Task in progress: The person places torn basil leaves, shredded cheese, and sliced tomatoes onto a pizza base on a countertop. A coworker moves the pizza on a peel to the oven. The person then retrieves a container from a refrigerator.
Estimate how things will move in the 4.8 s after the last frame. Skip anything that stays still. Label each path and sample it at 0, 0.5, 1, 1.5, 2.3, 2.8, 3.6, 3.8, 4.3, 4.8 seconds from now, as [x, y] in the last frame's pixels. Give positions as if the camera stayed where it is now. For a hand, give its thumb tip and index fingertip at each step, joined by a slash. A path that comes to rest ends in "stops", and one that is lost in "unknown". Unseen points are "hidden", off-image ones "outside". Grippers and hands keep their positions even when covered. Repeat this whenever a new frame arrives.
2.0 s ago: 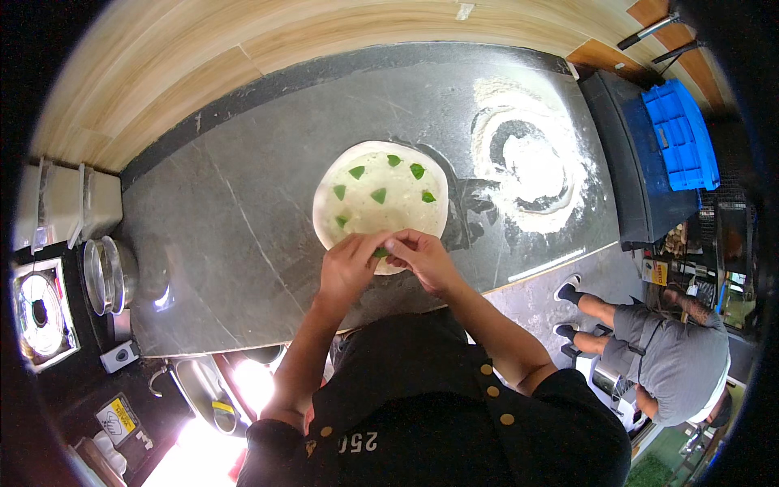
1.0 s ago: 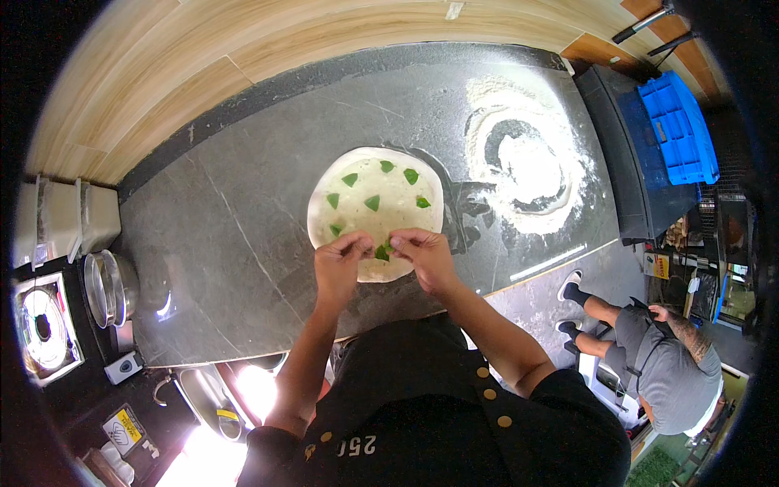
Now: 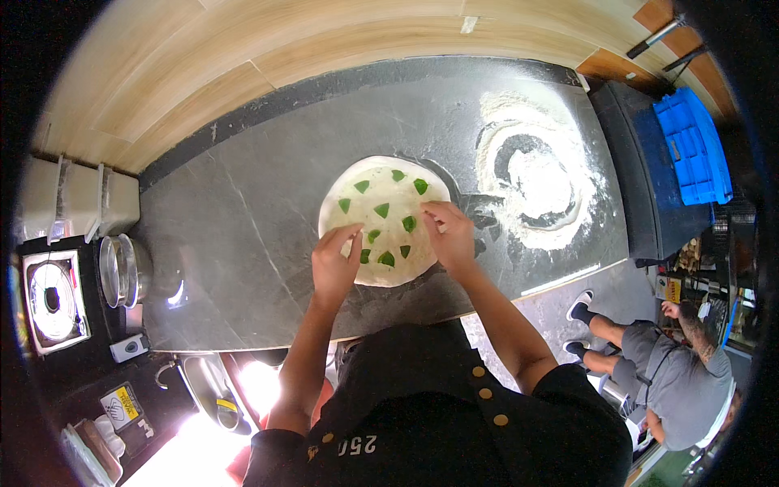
round mesh tray with two breadsticks: hidden hidden outside outside [540, 486] stops
left hand: [361, 238]/[362, 228] [401, 363]/[408, 356] [379, 369]/[380, 359] [511, 472]/[511, 465] [544, 469]/[544, 466] outside/[534, 486] outside outside outside outside
right hand: [425, 217]/[425, 207] [489, 346]/[494, 337] [410, 449]/[413, 447] outside outside outside outside outside outside outside

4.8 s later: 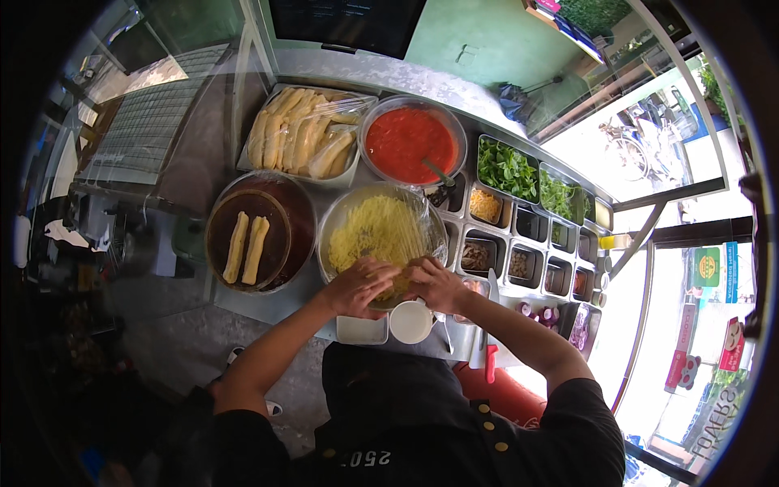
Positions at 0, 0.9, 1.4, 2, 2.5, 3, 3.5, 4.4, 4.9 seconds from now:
white measuring cup: [410, 321] [450, 305] [453, 283] [385, 265] [365, 208] [381, 239] [353, 212] [347, 229] [375, 270]
clear plastic wrap: [387, 231] [394, 230] [401, 224] [414, 216] stops
left hand: [390, 313]/[383, 283] [334, 289]/[318, 287] [319, 296]/[309, 289] [344, 283]/[327, 268] [338, 275]/[321, 259] [348, 282]/[333, 261] [357, 264]/[350, 240] [357, 275]/[342, 244] [353, 269]/[340, 240]
right hand: [411, 298]/[410, 288] [447, 284]/[447, 277] [455, 264]/[454, 258] [399, 282]/[405, 279] [378, 246]/[377, 234] [414, 258]/[400, 239] [364, 239]/[366, 218] [368, 238]/[367, 212] [399, 263]/[385, 242]

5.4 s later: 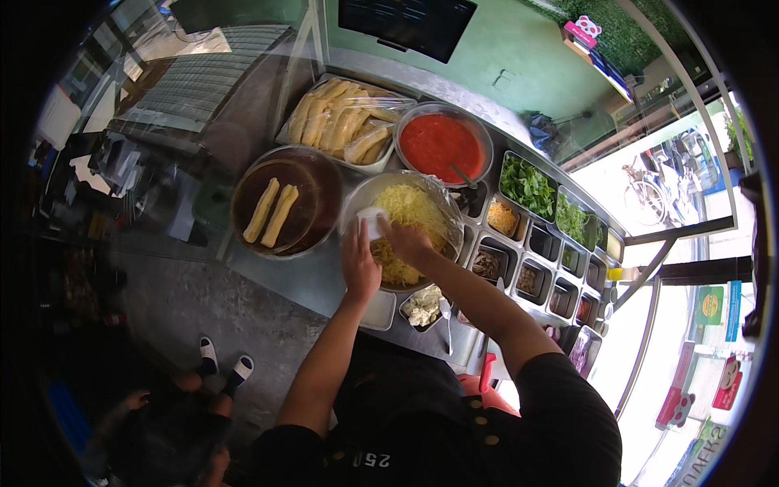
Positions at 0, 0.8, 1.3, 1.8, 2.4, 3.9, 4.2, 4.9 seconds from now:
white measuring cup: [374, 223] [400, 239] [385, 252] [385, 241] [387, 260] [388, 237] [387, 243] [397, 234]
handful of shredded cheese: hidden hidden hidden hidden [384, 266] [389, 236] stops
left hand: [370, 254]/[364, 220] [370, 254]/[367, 218] [370, 254]/[368, 219] [371, 255]/[368, 220] [368, 251]/[367, 220] [390, 252]/[388, 229] [366, 250]/[368, 239] [379, 223]/[388, 216]
right hand: [394, 238]/[380, 214] [421, 263]/[408, 235] [409, 270]/[396, 243] [409, 263]/[398, 249] [398, 273]/[395, 274] [408, 253]/[404, 261] [410, 257]/[407, 263] [418, 272]/[412, 253]

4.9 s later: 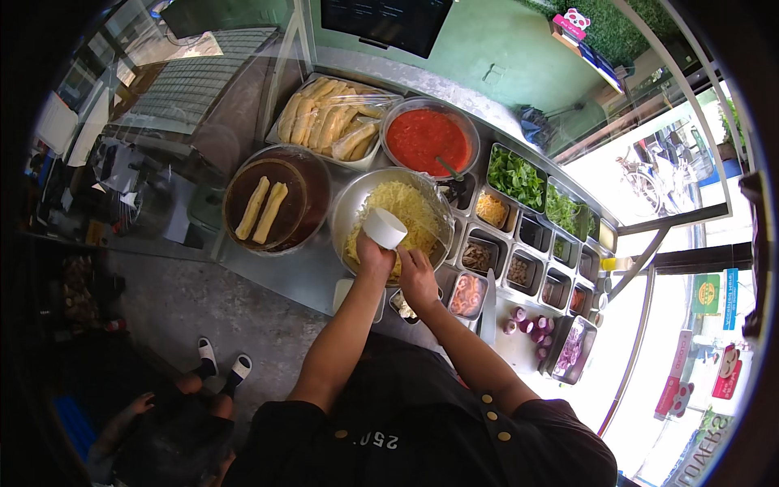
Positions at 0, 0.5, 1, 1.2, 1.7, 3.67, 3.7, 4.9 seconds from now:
white measuring cup: [385, 228] [397, 223] [396, 222] [397, 223] [391, 220] [369, 231] [369, 231] hidden
handful of shredded cheese: [379, 234] [381, 231] [385, 224] hidden hidden [375, 286] [371, 295] outside
left hand: [367, 218]/[377, 210] [360, 218]/[370, 208] [376, 209]/[385, 204] [375, 207]/[385, 202] [371, 205]/[383, 198] [375, 269]/[375, 270] [374, 284]/[373, 285] outside
right hand: [407, 264]/[400, 246] [405, 257]/[404, 248] [404, 259]/[403, 246] [405, 260]/[403, 246] [408, 263]/[403, 240] [387, 257]/[370, 254] [381, 267]/[362, 266] outside

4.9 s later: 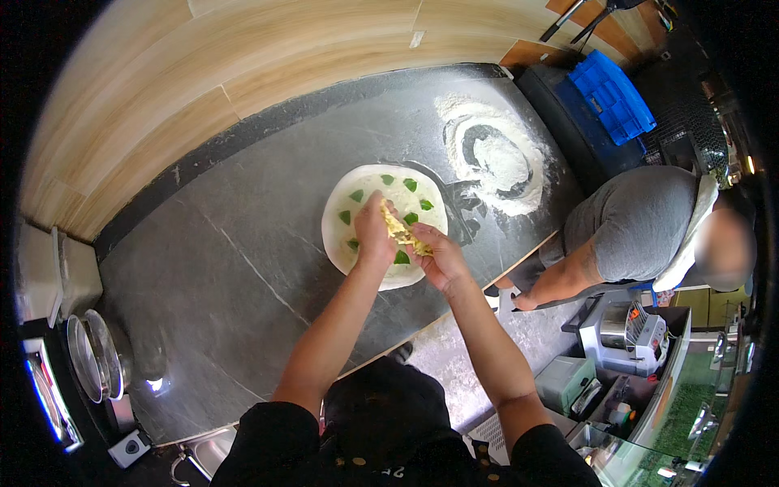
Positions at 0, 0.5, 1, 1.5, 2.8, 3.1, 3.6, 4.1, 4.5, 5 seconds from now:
handful of shredded cheese: [402, 230] [347, 221] [319, 233] [326, 234] [415, 228] [428, 208] [419, 224] [404, 176] [378, 228] [418, 220]
left hand: [379, 192]/[385, 202] [334, 198]/[340, 209] [305, 210]/[310, 223] [315, 210]/[320, 220] [404, 206]/[403, 218] [399, 229]/[397, 234] [354, 209]/[358, 201] [348, 205]/[353, 193] [342, 224]/[346, 211] [381, 213]/[385, 202]
right hand: [418, 230]/[412, 225] [414, 192]/[408, 182] [365, 225]/[357, 215] [377, 250]/[373, 246] [419, 225]/[411, 224] [420, 219]/[419, 211] [412, 239]/[411, 231] [399, 187]/[399, 181] [373, 243]/[365, 235] [411, 229]/[406, 225]

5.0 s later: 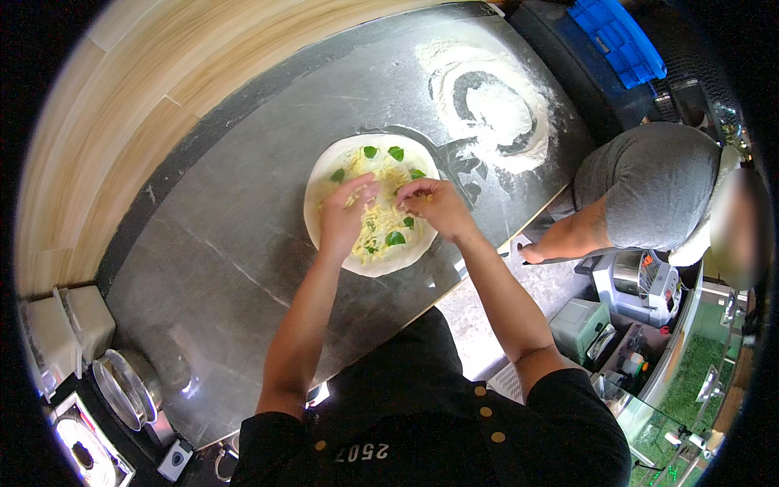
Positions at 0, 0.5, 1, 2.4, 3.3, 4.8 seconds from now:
handful of shredded cheese: [408, 198] [424, 207] [424, 189] [369, 226] [369, 226] hidden
left hand: [368, 189]/[371, 176] [397, 233]/[409, 201] [402, 193]/[411, 165] [378, 162]/[403, 145] [305, 199]/[301, 184] [514, 396]/[518, 389]
right hand: [404, 203]/[398, 198] [422, 210]/[416, 201] [429, 187]/[420, 176] [428, 182]/[422, 169] [340, 238]/[346, 227] [552, 419]/[557, 417]

